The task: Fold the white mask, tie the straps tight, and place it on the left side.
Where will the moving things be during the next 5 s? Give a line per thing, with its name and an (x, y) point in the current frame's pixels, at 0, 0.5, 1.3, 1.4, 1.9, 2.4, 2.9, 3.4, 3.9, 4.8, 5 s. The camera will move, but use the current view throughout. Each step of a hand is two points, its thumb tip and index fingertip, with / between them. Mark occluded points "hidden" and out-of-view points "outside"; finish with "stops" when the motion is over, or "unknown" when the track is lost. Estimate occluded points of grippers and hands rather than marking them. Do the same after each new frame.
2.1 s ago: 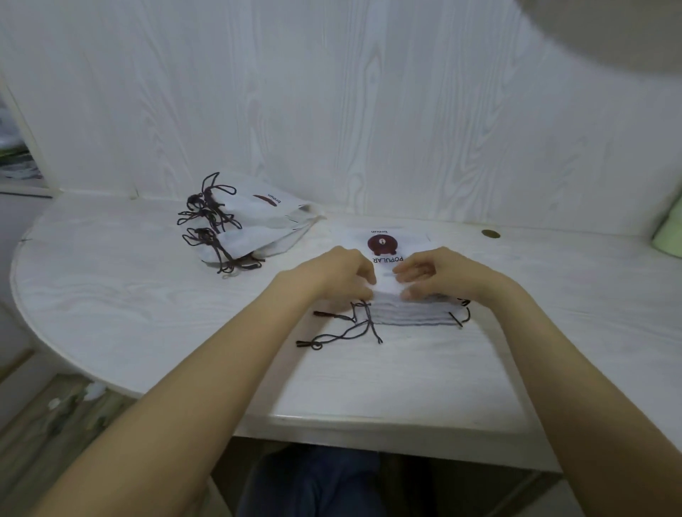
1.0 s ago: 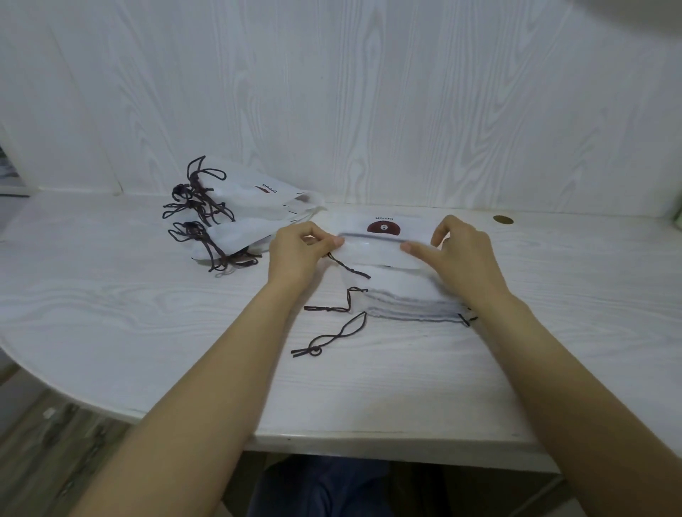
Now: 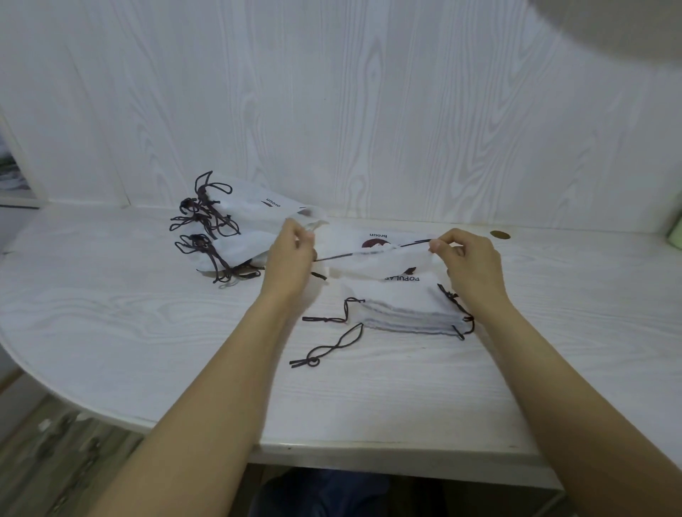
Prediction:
left hand: (307, 232)/(306, 242) (351, 246)/(315, 268) (324, 236)/(307, 268) (322, 235)/(306, 268) (348, 228)/(359, 254) (369, 242)/(384, 243) (360, 238)/(373, 208) (363, 244)/(365, 205) (372, 269)/(401, 247) (365, 251)/(358, 254) (356, 227)/(360, 236)
right hand: (433, 239)/(432, 254) (441, 242)/(440, 258) (450, 242)/(446, 258) (453, 239)/(448, 254) (416, 244)/(410, 263) (395, 250)/(387, 263) (387, 262)/(380, 281) (390, 271)/(396, 287) (386, 277)/(386, 287) (401, 256)/(399, 268) (403, 256)/(399, 269)

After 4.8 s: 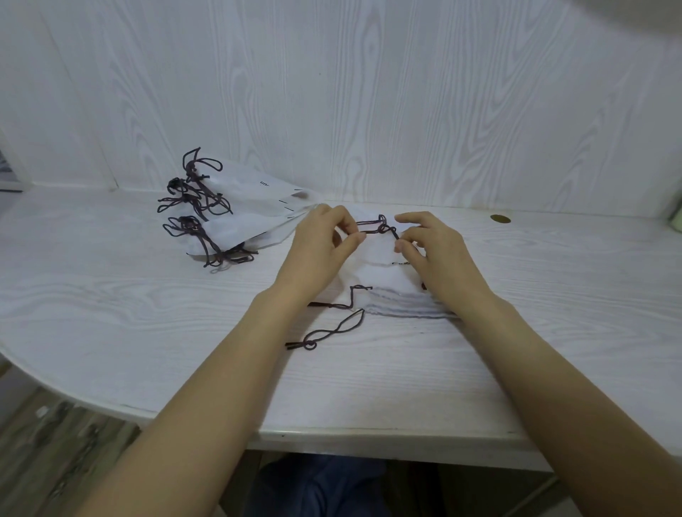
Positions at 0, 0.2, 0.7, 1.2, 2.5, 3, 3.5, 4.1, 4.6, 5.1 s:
white drawstring pouch with bear print: (377, 245) (372, 244) (368, 247) (371, 244) (377, 251) (381, 254) (390, 255) (385, 257) (383, 256) (380, 253)
left hand: (361, 234)/(354, 237) (352, 208)/(356, 217) (328, 198)/(325, 210) (326, 218)/(328, 231) (355, 211)/(355, 221) (371, 238)/(391, 205) (376, 242)/(402, 209) (383, 247)/(409, 217) (387, 245)/(393, 222) (369, 234)/(372, 230)
right hand: (399, 239)/(397, 252) (401, 239)/(397, 253) (396, 242)/(393, 253) (411, 235)/(407, 249) (404, 214)/(392, 226) (407, 229)/(388, 216) (406, 224)/(392, 234) (398, 235)/(392, 239) (395, 229)/(388, 236) (396, 229)/(386, 231)

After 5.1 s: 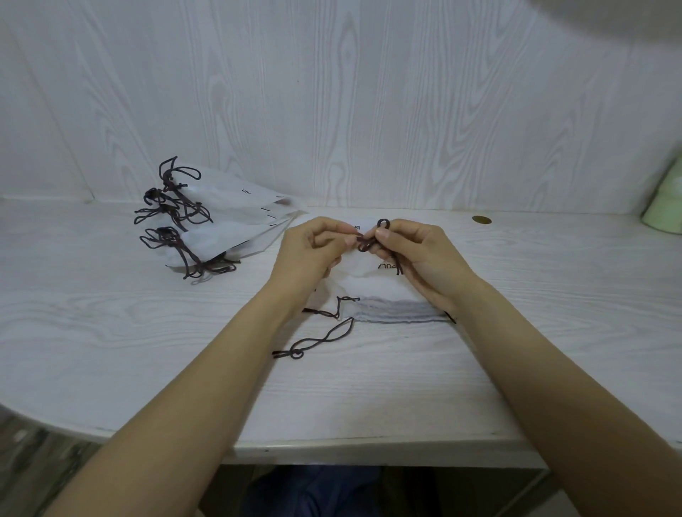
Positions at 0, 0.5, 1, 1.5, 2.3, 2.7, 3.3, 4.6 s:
white drawstring pouch with bear print: (362, 258) (356, 259) (360, 263) (360, 266) (360, 260) (359, 260) (350, 234) (235, 162)
left hand: (350, 240)/(353, 236) (356, 234)/(351, 231) (349, 225)/(364, 223) (353, 238)/(355, 247) (311, 238)/(314, 248) (309, 239)/(311, 248) (292, 212)/(301, 224) (194, 151)/(204, 140)
right hand: (377, 234)/(367, 237) (366, 246)/(367, 235) (378, 228)/(385, 240) (370, 236)/(371, 239) (399, 234)/(403, 239) (405, 233)/(408, 239) (393, 204)/(397, 210) (274, 174)/(290, 146)

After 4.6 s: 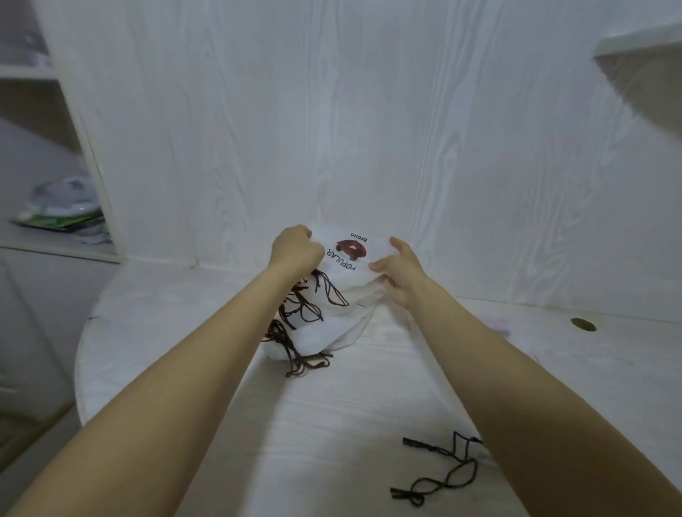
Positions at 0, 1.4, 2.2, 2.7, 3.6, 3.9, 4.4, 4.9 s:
white drawstring pouch with bear print: (341, 261) (357, 298) stops
white drawstring pouch with bear print: (576, 500) (576, 500) (541, 427) (541, 448) (548, 445) (565, 464) (561, 458) (540, 446)
left hand: (307, 249)/(312, 235) (526, 460)/(508, 427) (448, 354)/(443, 353) (431, 354)/(432, 362) (406, 339)/(413, 345) (439, 347)/(438, 355) (440, 351)/(419, 369) (419, 344)/(402, 375)
right hand: (372, 269)/(386, 239) (531, 400)/(517, 398) (526, 361)/(532, 362) (520, 375)/(542, 382) (556, 352)/(570, 377) (570, 348)/(578, 370) (558, 353)/(578, 375) (528, 373)/(547, 388)

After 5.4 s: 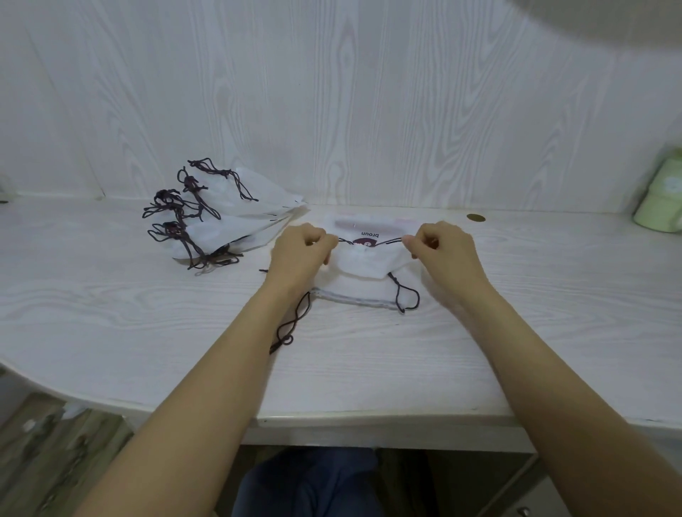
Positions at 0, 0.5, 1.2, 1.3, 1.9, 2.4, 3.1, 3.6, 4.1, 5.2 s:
left hand: (335, 237)/(325, 262) (352, 238)/(370, 234) (355, 236)/(376, 227) (354, 245)/(377, 222) (360, 253)/(373, 205) (357, 236)/(377, 221) (371, 242)/(380, 259) (347, 233)/(354, 244) (304, 214)/(306, 215) (339, 246)/(335, 250)
right hand: (406, 237)/(416, 256) (384, 239)/(380, 245) (374, 251)/(377, 256) (373, 258)/(377, 267) (370, 264)/(370, 275) (387, 258)/(392, 262) (370, 269)/(367, 274) (382, 261)/(381, 268) (394, 252)/(393, 258) (416, 244)/(417, 256)

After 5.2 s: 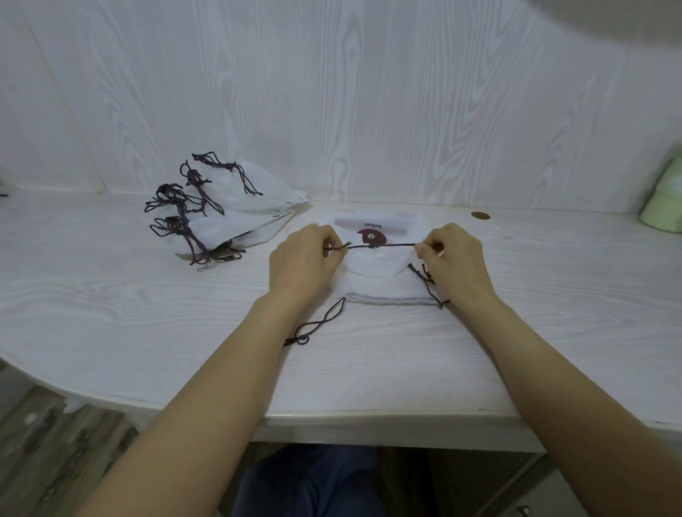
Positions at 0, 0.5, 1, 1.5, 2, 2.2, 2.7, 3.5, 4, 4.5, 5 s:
left hand: (343, 242)/(339, 247) (360, 248)/(354, 257) (359, 230)/(359, 246) (363, 216)/(374, 231) (379, 239)/(397, 231) (378, 250)/(402, 230) (383, 253)/(398, 236) (371, 234)/(352, 223) (379, 237)/(369, 234) (368, 232)/(385, 229) (355, 231)/(362, 239)
right hand: (421, 242)/(421, 254) (394, 230)/(384, 237) (400, 241)/(386, 233) (399, 241)/(387, 231) (392, 240)/(383, 243) (396, 240)/(386, 242) (384, 246)/(379, 250) (386, 245)/(383, 242) (388, 238)/(385, 234) (390, 236)/(393, 239) (396, 239)/(396, 242)

